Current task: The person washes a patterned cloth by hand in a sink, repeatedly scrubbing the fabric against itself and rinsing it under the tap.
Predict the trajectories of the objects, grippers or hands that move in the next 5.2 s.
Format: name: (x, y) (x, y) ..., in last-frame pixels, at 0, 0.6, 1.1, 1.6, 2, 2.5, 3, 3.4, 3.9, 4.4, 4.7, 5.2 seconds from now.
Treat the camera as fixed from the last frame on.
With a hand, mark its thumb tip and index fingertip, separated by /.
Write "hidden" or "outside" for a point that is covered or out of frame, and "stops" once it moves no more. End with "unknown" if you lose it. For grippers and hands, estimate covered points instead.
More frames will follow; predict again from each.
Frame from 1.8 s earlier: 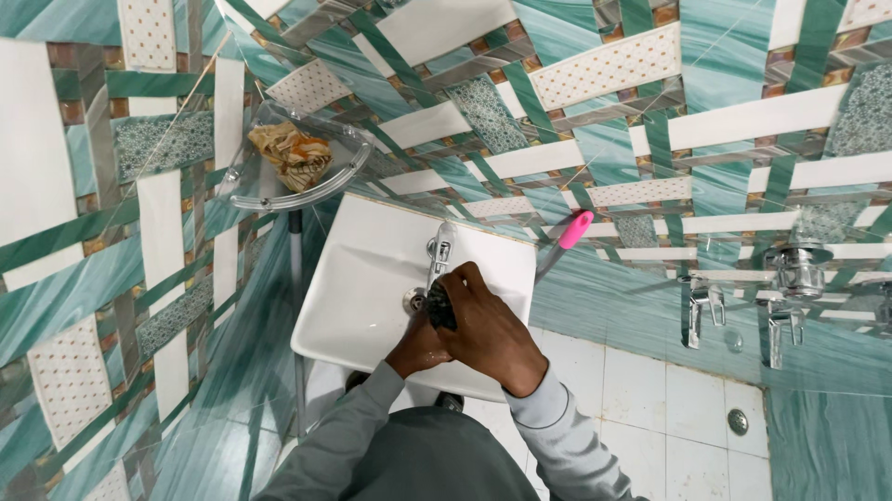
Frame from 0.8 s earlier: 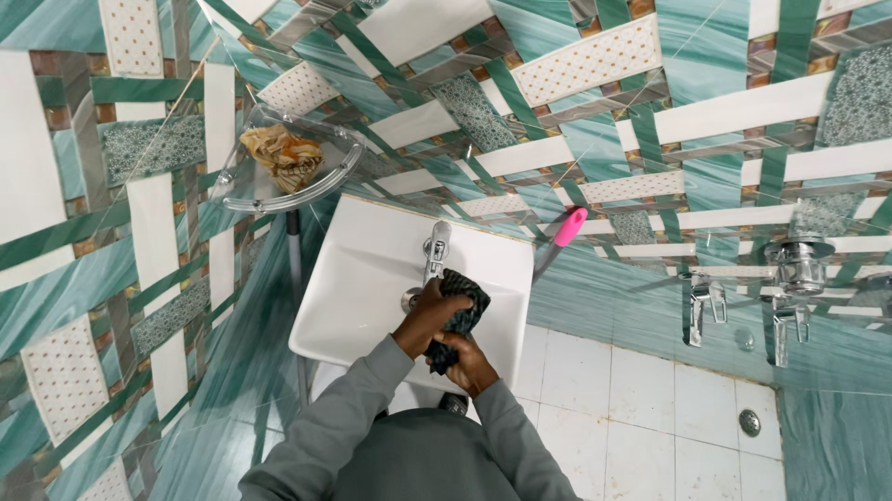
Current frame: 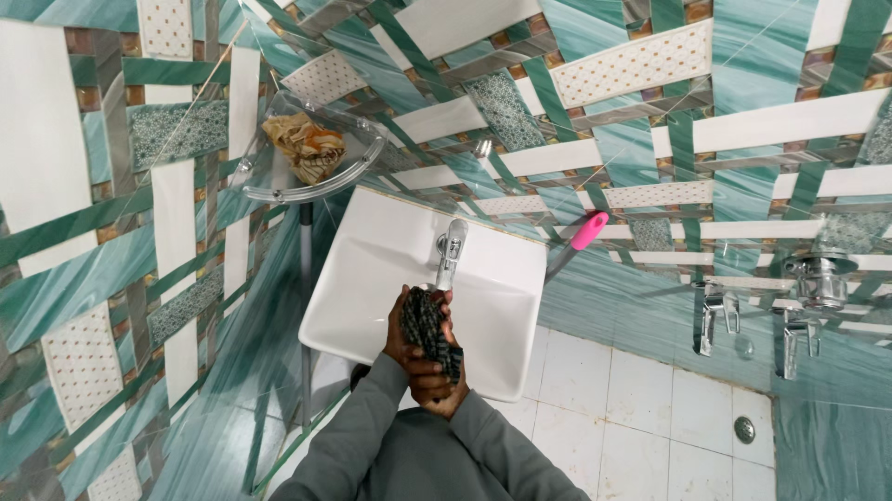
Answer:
dark green checkered cloth: (431, 334) (432, 333) (432, 325) (429, 321) (420, 345) (420, 335) (434, 324) (431, 321) (432, 320) (443, 337) (428, 351) (428, 362)
left hand: (405, 287)/(443, 296) (433, 297)/(430, 297) (431, 295)/(421, 298) (400, 288)/(411, 284) (377, 302)/(424, 284) (429, 306)/(426, 298) (443, 299)/(447, 299) (437, 297)/(436, 295) (438, 294)/(435, 294) (403, 300)/(421, 280) (395, 309)/(444, 278) (383, 303)/(421, 289)
right hand: (448, 322)/(421, 351) (426, 339)/(420, 346) (414, 331)/(431, 322) (419, 341)/(421, 329) (434, 336)/(401, 354) (420, 344)/(405, 347) (417, 343)/(421, 339) (415, 338)/(422, 328) (413, 335)/(423, 324) (447, 328)/(423, 342) (440, 323)/(408, 340) (453, 367)/(420, 367)

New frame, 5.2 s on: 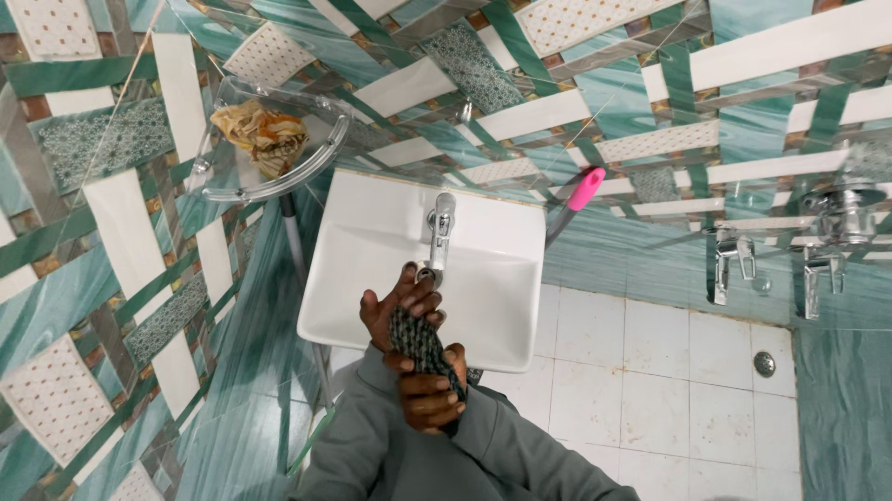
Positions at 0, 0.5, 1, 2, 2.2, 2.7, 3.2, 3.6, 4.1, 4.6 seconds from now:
dark green checkered cloth: (424, 354) (423, 357) (409, 364) (424, 278) (426, 276) (427, 276) (431, 294) (429, 296) (462, 291) (473, 291)
left hand: (369, 295)/(407, 276) (389, 308)/(396, 311) (434, 328)/(435, 341) (428, 264)/(430, 266) (428, 265)/(431, 266) (431, 264)/(431, 264) (435, 266)/(434, 260) (423, 290)/(411, 284) (435, 284)/(444, 277) (451, 303)/(435, 292)
right hand: (451, 355)/(414, 361) (443, 345)/(407, 365) (400, 391)/(411, 390) (411, 308)/(426, 295) (412, 306)/(429, 293) (411, 308)/(430, 294) (413, 309)/(428, 293) (412, 319)/(431, 304) (481, 298)/(466, 282) (539, 262)/(505, 267)

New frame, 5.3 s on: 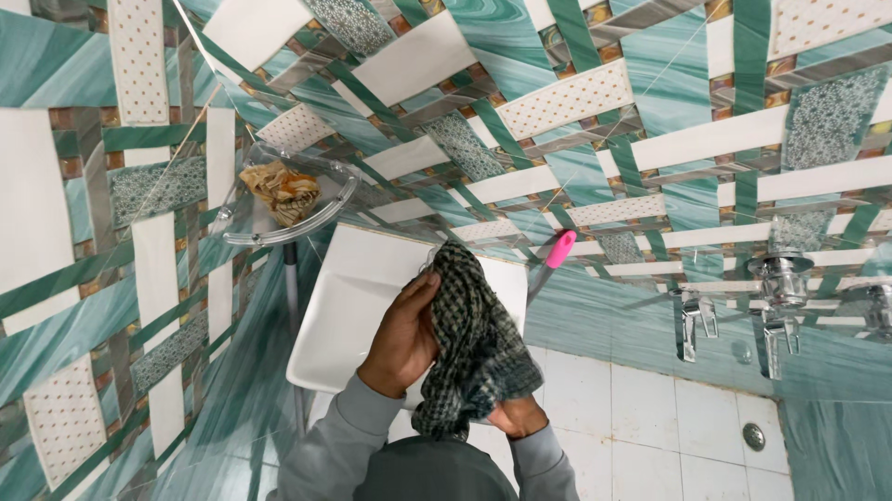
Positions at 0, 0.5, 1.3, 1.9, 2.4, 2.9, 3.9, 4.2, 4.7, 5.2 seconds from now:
dark green checkered cloth: (467, 345) (488, 384) (463, 366) (485, 335) (476, 320) (485, 326) (474, 319) (476, 323) (480, 324) (468, 326)
left hand: (430, 277)/(449, 263) (441, 350)/(468, 353) (415, 348)/(406, 297) (375, 319)/(405, 288) (353, 278)/(368, 255) (373, 292)/(375, 271) (328, 292)/(350, 273) (333, 293)/(351, 274) (337, 288)/(349, 264) (329, 294)/(333, 281)
right hand: (491, 351)/(468, 335) (538, 356)/(492, 339) (554, 342)/(541, 340) (585, 340)/(578, 334) (591, 334)/(588, 309) (605, 332)/(615, 310) (605, 334)/(613, 310) (602, 334)/(619, 305) (614, 336)/(627, 309) (604, 347)/(606, 337)

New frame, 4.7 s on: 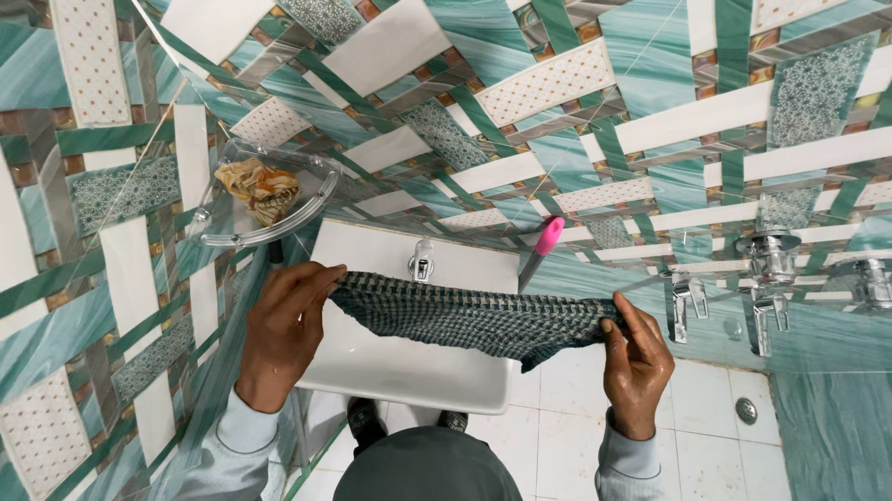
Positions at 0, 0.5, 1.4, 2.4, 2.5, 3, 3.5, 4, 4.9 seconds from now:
dark green checkered cloth: (474, 319) (462, 320) (451, 289) (471, 303) (476, 333) (447, 339) (446, 334) (452, 360) (449, 371)
left hand: (328, 289)/(339, 265) (321, 295)/(323, 282) (454, 324)/(445, 293) (386, 261)/(417, 259) (400, 285)/(450, 310) (421, 348)/(398, 305) (405, 344)/(410, 325) (401, 326)/(418, 323) (412, 362)/(394, 338)
right hand: (608, 324)/(619, 297) (598, 336)/(600, 325) (466, 336)/(460, 301) (553, 296)/(540, 277) (552, 305)/(502, 305) (485, 351)/(495, 319) (482, 354)/(476, 328) (496, 321)/(479, 321) (481, 373)/(469, 353)

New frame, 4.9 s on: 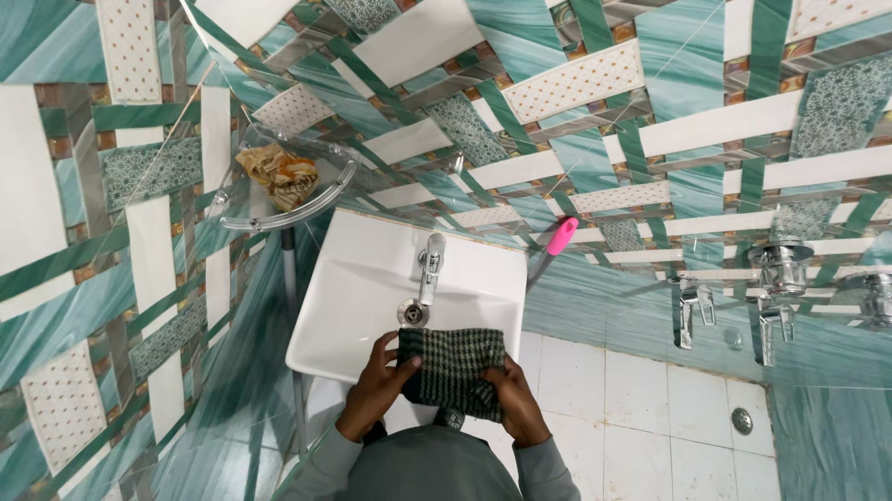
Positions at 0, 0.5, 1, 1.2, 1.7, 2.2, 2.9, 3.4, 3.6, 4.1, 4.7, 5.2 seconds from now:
dark green checkered cloth: (452, 370) (422, 368) (445, 385) (439, 371) (436, 264) (439, 248) (431, 280) (434, 290) (432, 289) (429, 295) (434, 289) (431, 287)
left hand: (415, 360)/(398, 335) (407, 340)/(423, 347) (435, 345)/(446, 357) (428, 333)/(427, 353) (430, 262)/(426, 241) (434, 259)/(439, 239) (430, 246)/(436, 231) (429, 231)/(432, 231) (428, 229)/(436, 223) (431, 231)/(442, 228) (434, 229)/(442, 218) (429, 230)/(436, 223)
right hand: (483, 374)/(472, 353) (465, 405)/(442, 363) (462, 355)/(445, 347) (446, 353)/(436, 345) (437, 258)/(454, 234) (438, 263)/(445, 242) (434, 252)/(442, 232) (429, 236)/(435, 237) stops

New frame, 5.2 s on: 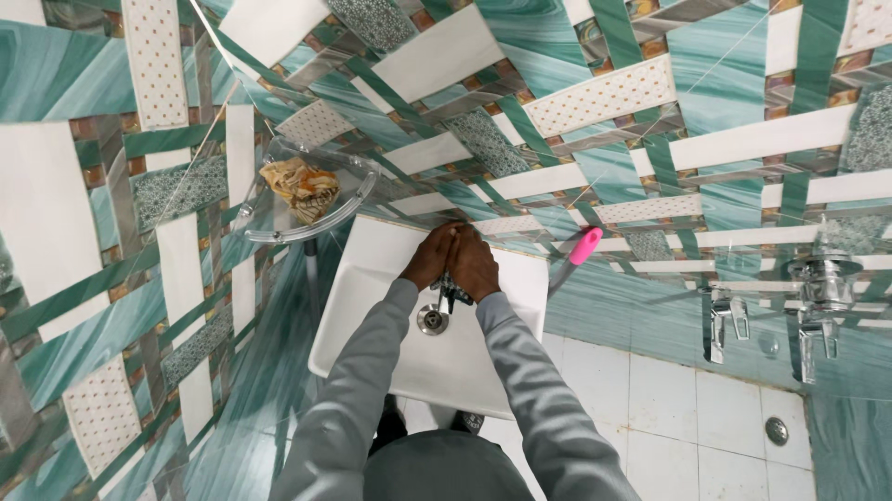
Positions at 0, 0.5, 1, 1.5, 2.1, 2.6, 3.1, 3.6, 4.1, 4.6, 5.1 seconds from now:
dark green checkered cloth: (454, 289) (456, 264) (460, 295) (455, 279) (455, 282) (456, 292) (454, 305) (454, 303) (455, 300) (458, 294) (451, 325)
left hand: (453, 231)/(461, 224) (456, 253)/(463, 230) (459, 245)/(463, 226) (454, 282)/(457, 254) (449, 285)/(453, 254) (449, 277)/(451, 252) (444, 296)/(451, 268) (448, 294)/(452, 271) (449, 285)/(452, 266) (453, 275)/(457, 257) (444, 311)/(447, 293)
right hand: (454, 234)/(459, 233) (461, 259)/(468, 237) (462, 247)/(465, 231) (461, 284)/(461, 261) (461, 285)/(459, 265) (464, 282)/(455, 260) (464, 297)/(455, 273) (463, 298)/(455, 275) (461, 292)/(457, 270) (467, 280)/(462, 260) (456, 314)/(452, 297)

